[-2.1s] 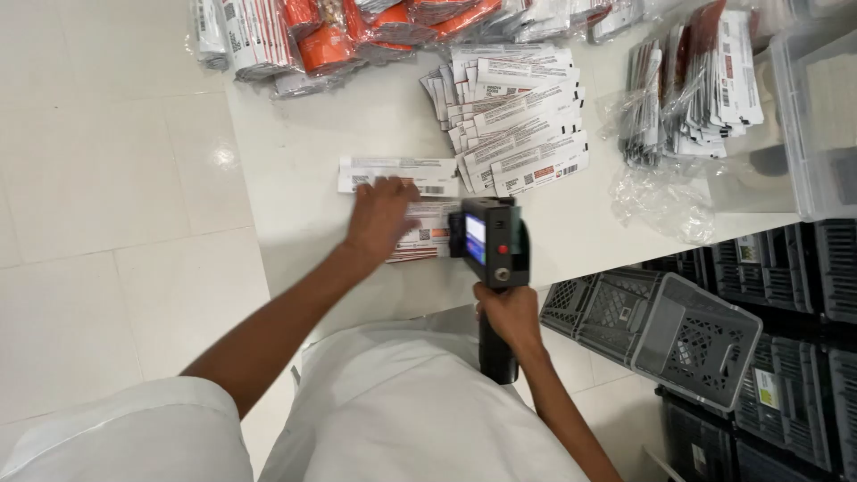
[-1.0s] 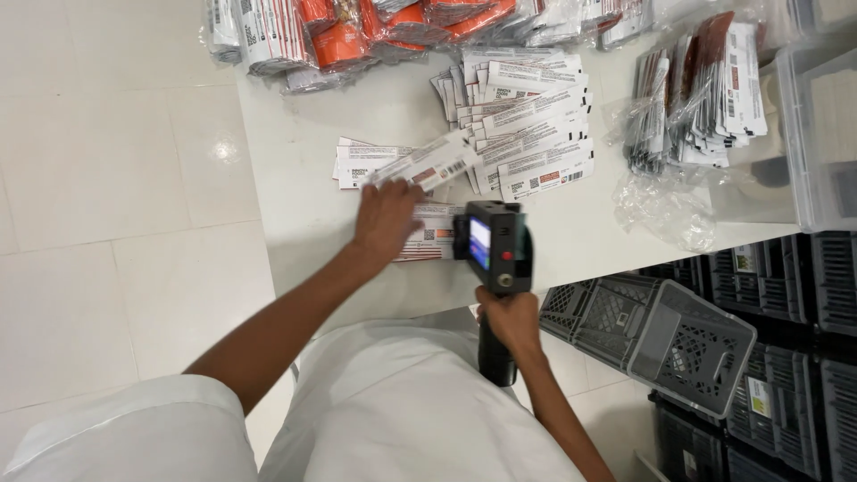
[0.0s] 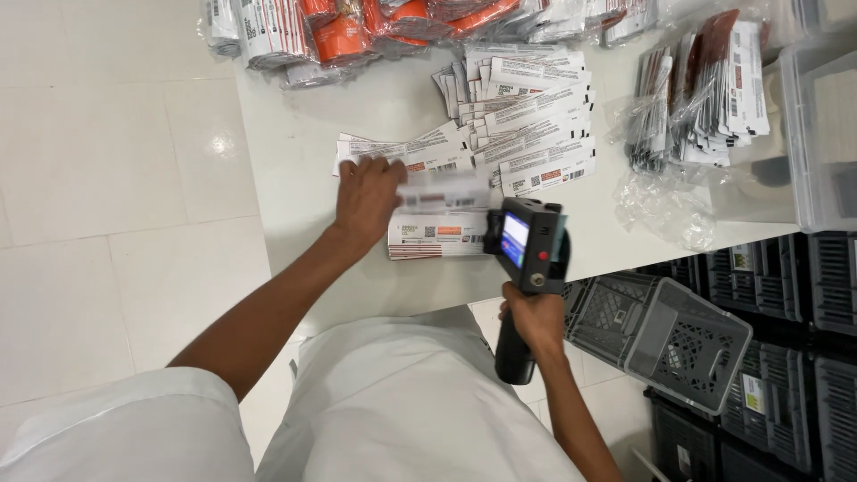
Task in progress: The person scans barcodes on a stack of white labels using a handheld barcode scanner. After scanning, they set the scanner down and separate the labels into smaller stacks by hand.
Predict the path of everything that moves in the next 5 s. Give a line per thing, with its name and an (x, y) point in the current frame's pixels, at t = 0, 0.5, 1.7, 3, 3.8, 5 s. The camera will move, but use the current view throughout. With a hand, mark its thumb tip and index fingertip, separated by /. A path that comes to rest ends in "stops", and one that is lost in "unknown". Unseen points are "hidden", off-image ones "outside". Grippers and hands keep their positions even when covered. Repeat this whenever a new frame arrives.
black handheld barcode scanner: (530, 257) (532, 257) (512, 258) (536, 257) (537, 259) (542, 262)
white barcode label: (434, 191) (408, 160) hidden hidden hidden hidden
left hand: (395, 200)/(398, 184) (400, 203)/(401, 197) (399, 201)/(400, 183) (417, 237)/(415, 229) (403, 213)/(402, 209) (407, 224)/(407, 222)
right hand: (504, 289)/(500, 305) (501, 289)/(504, 299) (487, 292)/(489, 302) (508, 290)/(503, 300) stops

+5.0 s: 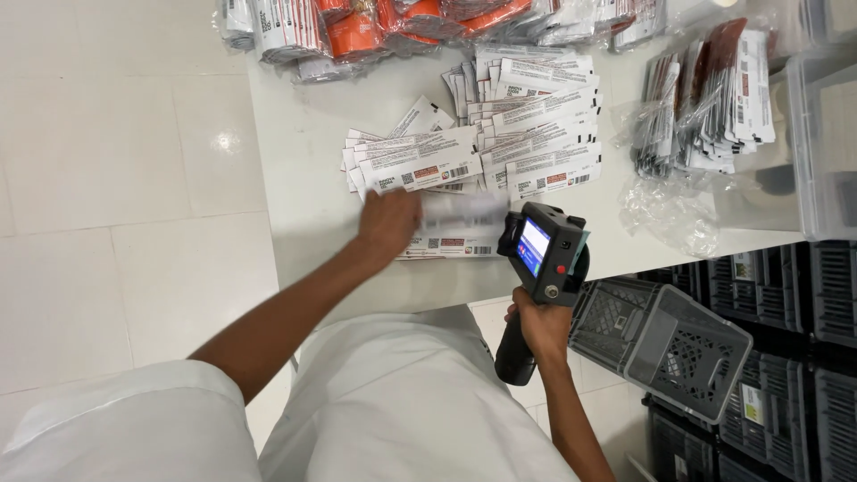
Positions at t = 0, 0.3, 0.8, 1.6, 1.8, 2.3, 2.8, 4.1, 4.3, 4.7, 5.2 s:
black handheld barcode scanner: (546, 262) (487, 265) (488, 265) (530, 262) (506, 265) (519, 266) (532, 267) (486, 268) (517, 266) (544, 269) (511, 272)
white barcode label: (451, 212) (420, 166) hidden hidden hidden hidden hidden hidden hidden hidden hidden
white barcode label: hidden hidden hidden (451, 220) (428, 172) hidden hidden hidden hidden hidden hidden
white barcode label: hidden hidden hidden hidden hidden hidden hidden hidden hidden (453, 220) (422, 166)
left hand: (412, 222)/(412, 220) (416, 233)/(417, 213) (416, 243)/(419, 221) (419, 231)/(418, 224) (415, 220)/(418, 198) (405, 210)/(410, 191) (401, 205)/(406, 190) (415, 235)/(418, 221) (413, 233)/(419, 216) (419, 235)/(422, 223) (418, 236)/(422, 228)
right hand: (513, 293)/(507, 306) (471, 299)/(473, 311) (471, 297)/(474, 310) (504, 289)/(500, 303) (481, 296)/(482, 307) (492, 297)/(491, 306) (504, 298)/(502, 306) (469, 302)/(472, 311) (494, 296)/(496, 305) (514, 302)/(510, 308) (490, 301)/(492, 308)

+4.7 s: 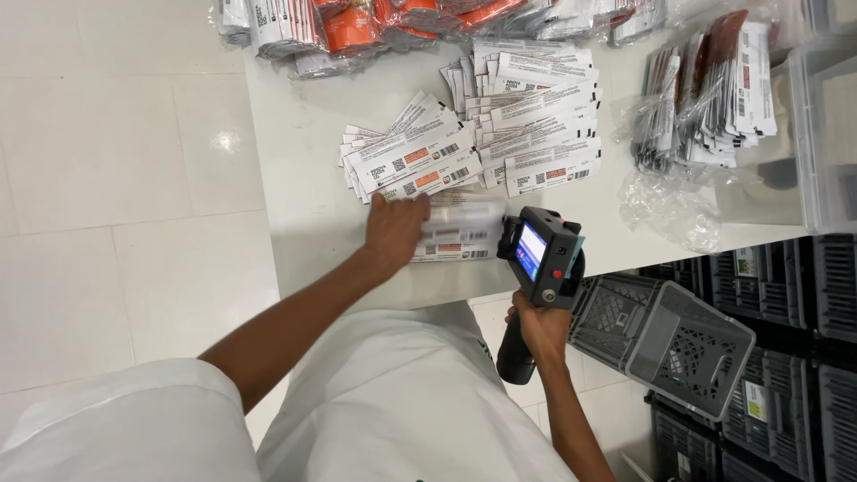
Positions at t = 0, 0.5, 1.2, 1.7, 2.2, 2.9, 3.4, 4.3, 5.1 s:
black handheld barcode scanner: (544, 265) (510, 268) (500, 267) (481, 272) (484, 267) (489, 267) (479, 263) (516, 260) (513, 262)
white barcode label: (453, 217) (421, 163) hidden hidden hidden hidden hidden hidden hidden
right hand: (513, 298)/(509, 304) (489, 297)/(492, 305) (479, 297)/(480, 306) (463, 305)/(466, 318) (466, 300)/(469, 308) (469, 299)/(471, 311) (465, 298)/(466, 306) (493, 289)/(493, 297) (491, 293)/(492, 303)

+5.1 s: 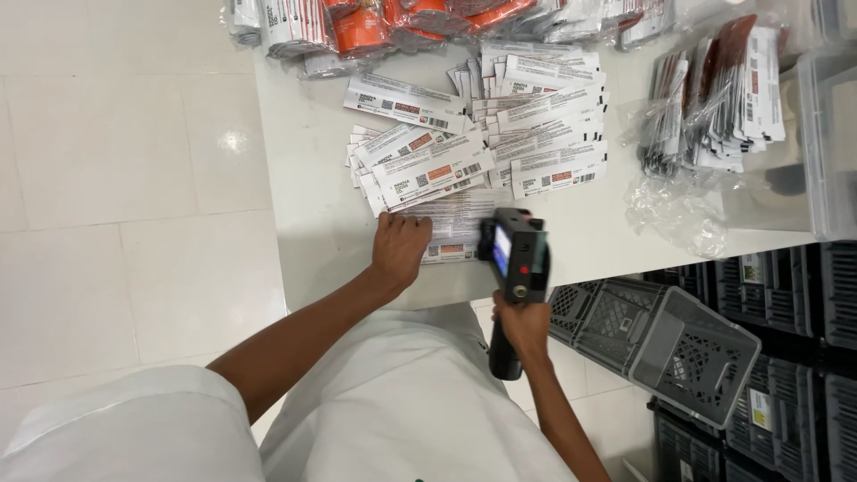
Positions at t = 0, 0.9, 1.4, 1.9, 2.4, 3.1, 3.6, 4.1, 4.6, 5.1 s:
black handheld barcode scanner: (517, 265) (501, 263) (535, 266) (540, 263) (524, 257) (544, 259) (528, 256) (511, 253) (491, 255) (563, 246)
white barcode label: hidden hidden (445, 187) (424, 169) hidden hidden hidden hidden hidden hidden
white barcode label: hidden hidden hidden hidden hidden (454, 221) (422, 180) hidden hidden hidden
left hand: (418, 238)/(419, 235) (417, 213)/(421, 201) (405, 204)/(412, 184) (419, 225)/(420, 220) (415, 230)/(421, 232) (422, 231)/(423, 224) (417, 237)/(424, 228) (418, 233)/(422, 227) (423, 226)/(424, 218) (419, 217)/(419, 209)
right hand: (494, 295)/(495, 306) (481, 295)/(481, 305) (506, 296)/(505, 301) (511, 295)/(509, 302) (503, 288)/(503, 299) (515, 288)/(511, 297) (508, 290)/(509, 297) (498, 287)/(501, 296) (480, 290)/(484, 299) (535, 284)/(534, 280)

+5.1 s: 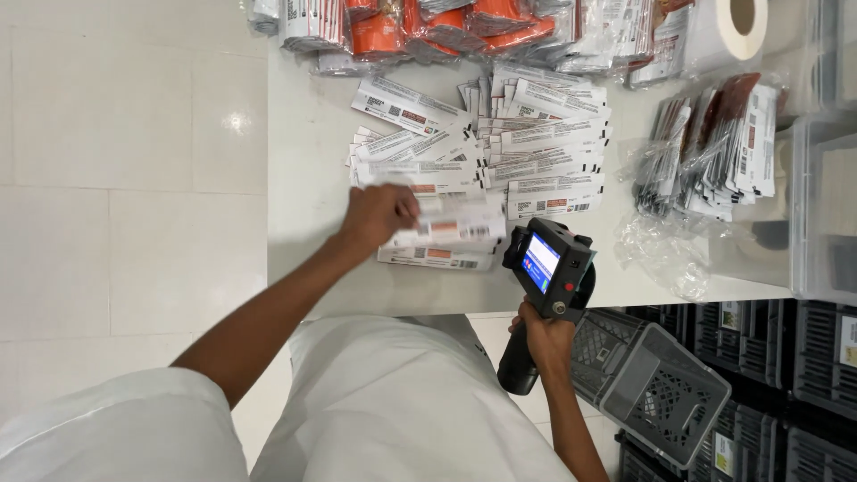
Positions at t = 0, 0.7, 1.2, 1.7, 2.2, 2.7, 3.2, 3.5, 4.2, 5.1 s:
black handheld barcode scanner: (550, 273) (546, 271) (547, 275) (499, 255) (490, 254) (484, 256) (490, 255) (528, 258) (531, 255) (501, 256)
stack of white labels: (439, 254) (455, 232) (467, 219) (447, 218) stops
left hand: (414, 226)/(414, 217) (443, 271)/(463, 193) (448, 231)/(457, 191) (421, 224)/(419, 219) (421, 227)/(425, 208) (420, 225)/(425, 206) (426, 226)/(428, 201) (422, 227)/(422, 221) (411, 182)/(412, 166) (417, 230)/(419, 221)
right hand: (519, 307)/(518, 303) (514, 305)/(514, 297) (515, 306)/(511, 309) (479, 285)/(478, 300) (469, 286)/(469, 302) (465, 288)/(466, 301) (469, 287)/(468, 302) (498, 288)/(498, 303) (503, 286)/(498, 300) (481, 290)/(481, 302)

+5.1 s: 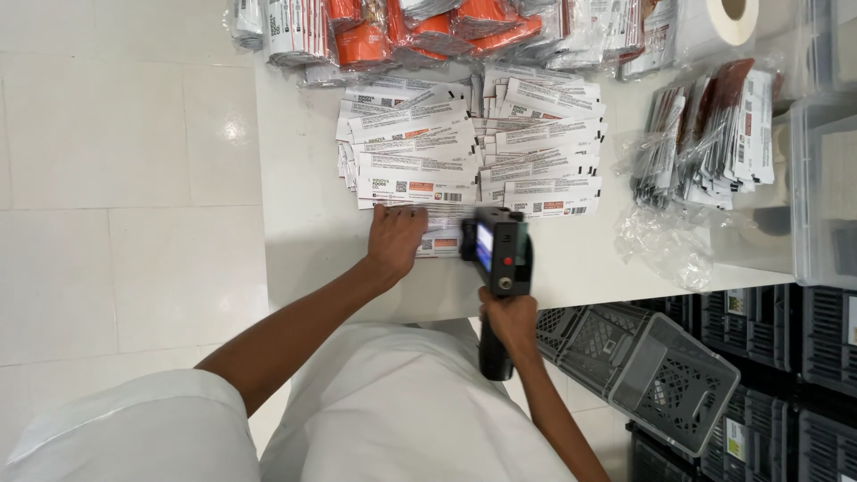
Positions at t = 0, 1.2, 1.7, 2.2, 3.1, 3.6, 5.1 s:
black handheld barcode scanner: (499, 260) (526, 263) (517, 262) (511, 262) (484, 260) (494, 258) (546, 270)
white barcode label: hidden (445, 219) (410, 159) hidden hidden hidden hidden
left hand: (414, 237)/(415, 228) (413, 228)/(415, 221) (416, 236)/(418, 223) (410, 235)/(415, 229) (409, 235)/(416, 219) (411, 222)/(415, 202) (402, 173)/(401, 170)
right hand: (480, 295)/(482, 307) (500, 292)/(497, 303) (495, 293)/(494, 307) (489, 294)/(488, 305) (464, 296)/(467, 306) (473, 293)/(472, 307) (516, 305)/(514, 311)

